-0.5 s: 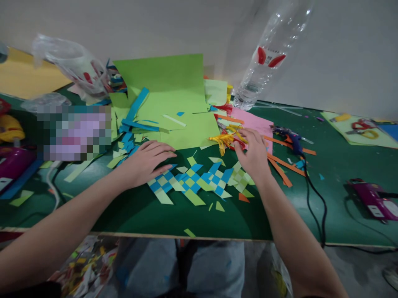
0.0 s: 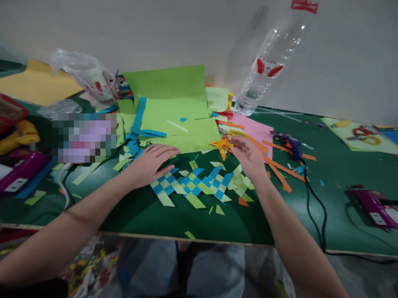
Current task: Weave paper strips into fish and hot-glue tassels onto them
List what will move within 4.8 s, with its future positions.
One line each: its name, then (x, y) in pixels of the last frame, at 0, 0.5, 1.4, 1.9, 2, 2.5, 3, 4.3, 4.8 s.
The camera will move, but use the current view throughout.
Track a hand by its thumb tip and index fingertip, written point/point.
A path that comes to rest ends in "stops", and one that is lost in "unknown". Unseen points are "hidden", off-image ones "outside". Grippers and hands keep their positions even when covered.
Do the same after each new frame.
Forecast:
yellow tassel bunch: (222, 147) (223, 145) (202, 140) (143, 116) (142, 118) (138, 116) (138, 116) (138, 116) hidden
lime green paper sheet with a slit: (177, 127) (177, 127) (177, 127) (177, 127) (177, 127) (177, 126) (170, 92) (103, 49) (155, 107)
left hand: (175, 165)/(180, 154) (198, 156)/(201, 148) (194, 133)/(193, 136) (140, 106)/(135, 107) (147, 107)/(140, 104) (204, 149)/(203, 135) (186, 125)/(187, 125) (91, 55)/(89, 44) (170, 119)/(168, 118)
right hand: (232, 148)/(231, 139) (239, 144)/(235, 142) (245, 141)/(244, 141) (239, 145)/(241, 144) (239, 145)/(240, 145) (238, 149)/(234, 149) stops

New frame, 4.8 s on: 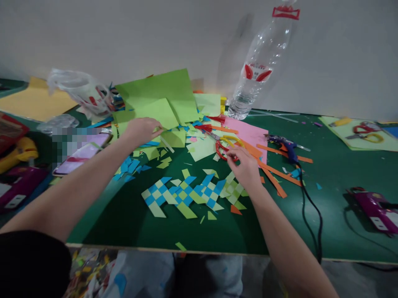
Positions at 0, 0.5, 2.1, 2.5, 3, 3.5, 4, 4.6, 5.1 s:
yellow tassel bunch: hidden hidden hidden (120, 126) (129, 126) (136, 125) (150, 115) (180, 154) (179, 157)
lime green paper sheet with a slit: (146, 118) (149, 120) (149, 120) (149, 120) (154, 122) (156, 121) (152, 121) stops
left hand: (162, 128)/(160, 127) (177, 139)/(177, 130) unknown
right hand: (230, 155)/(226, 156) (240, 150)/(235, 149) (229, 155)/(226, 153) (228, 155)/(226, 153) (228, 155)/(226, 153) (229, 155)/(226, 153) (229, 155)/(226, 152) (212, 162)/(208, 160) (198, 161)/(197, 159)

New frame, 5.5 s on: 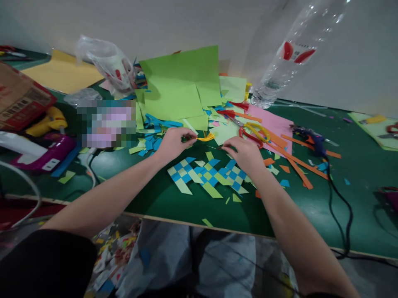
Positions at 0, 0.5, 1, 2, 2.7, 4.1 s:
yellow tassel bunch: (207, 137) (200, 133) (200, 134) (197, 130) stops
left hand: (196, 140)/(196, 139) (187, 134)/(186, 134) (186, 133)/(186, 134) (197, 139)/(199, 129) (208, 162)/(208, 159) (208, 156)/(206, 156)
right hand: (224, 147)/(223, 148) (232, 140)/(228, 139) (238, 140)/(231, 136) (226, 145)/(221, 145) (216, 156)/(209, 154) (212, 160)/(207, 157)

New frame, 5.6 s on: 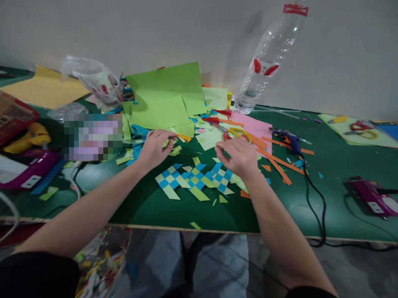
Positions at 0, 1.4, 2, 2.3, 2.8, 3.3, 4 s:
blue hot glue gun: (289, 138) (294, 133) (280, 123) (256, 122) (206, 130) (200, 136) (200, 137)
left hand: (172, 140)/(178, 137) (161, 143)/(165, 145) (158, 140)/(163, 141) (155, 136)/(160, 138) (145, 131)/(152, 129) (147, 131)/(152, 129) (163, 143)/(164, 145)
right hand: (218, 148)/(216, 149) (300, 143)/(300, 140) (274, 135)/(293, 128) (256, 134)/(269, 126) (211, 146)/(221, 131) (207, 151)/(213, 135) (209, 153)/(213, 136)

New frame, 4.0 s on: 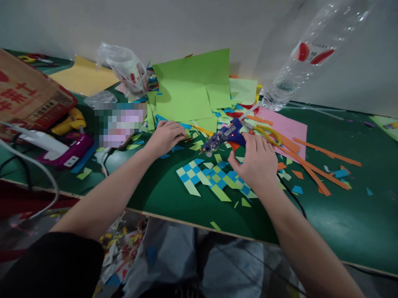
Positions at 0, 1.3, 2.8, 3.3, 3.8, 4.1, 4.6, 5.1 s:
blue hot glue gun: (228, 133) (230, 135) (249, 127) stops
left hand: (185, 136)/(185, 139) (164, 167)/(168, 167) (160, 131)/(158, 132) (167, 141)/(163, 138) (169, 139)/(166, 141) (169, 138)/(168, 144) (171, 139)/(171, 143) (173, 143)/(172, 143)
right hand: (235, 151)/(242, 133) (235, 151)/(242, 134) (249, 143)/(258, 126) stops

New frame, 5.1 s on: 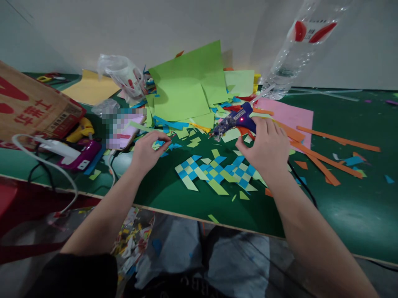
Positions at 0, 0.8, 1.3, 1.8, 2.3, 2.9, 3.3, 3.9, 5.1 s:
blue hot glue gun: (237, 119) (235, 121) (234, 121) (230, 123) (225, 127) (225, 127) (225, 127) (224, 127) (199, 143)
left hand: (170, 141)/(169, 142) (167, 170)/(172, 171) (169, 166)/(170, 163) (166, 162)/(166, 164) (169, 167)/(170, 168) (168, 168)/(168, 168) (166, 169)/(169, 163) (168, 166)/(169, 168) (166, 164)/(166, 165)
right hand: (243, 136)/(251, 118) (241, 137)/(249, 120) (240, 137)/(248, 120) (236, 140)/(244, 122) (232, 142)/(239, 126) (232, 143)/(237, 126) (232, 143)/(238, 127) (231, 144)/(236, 126) (212, 156)/(212, 139)

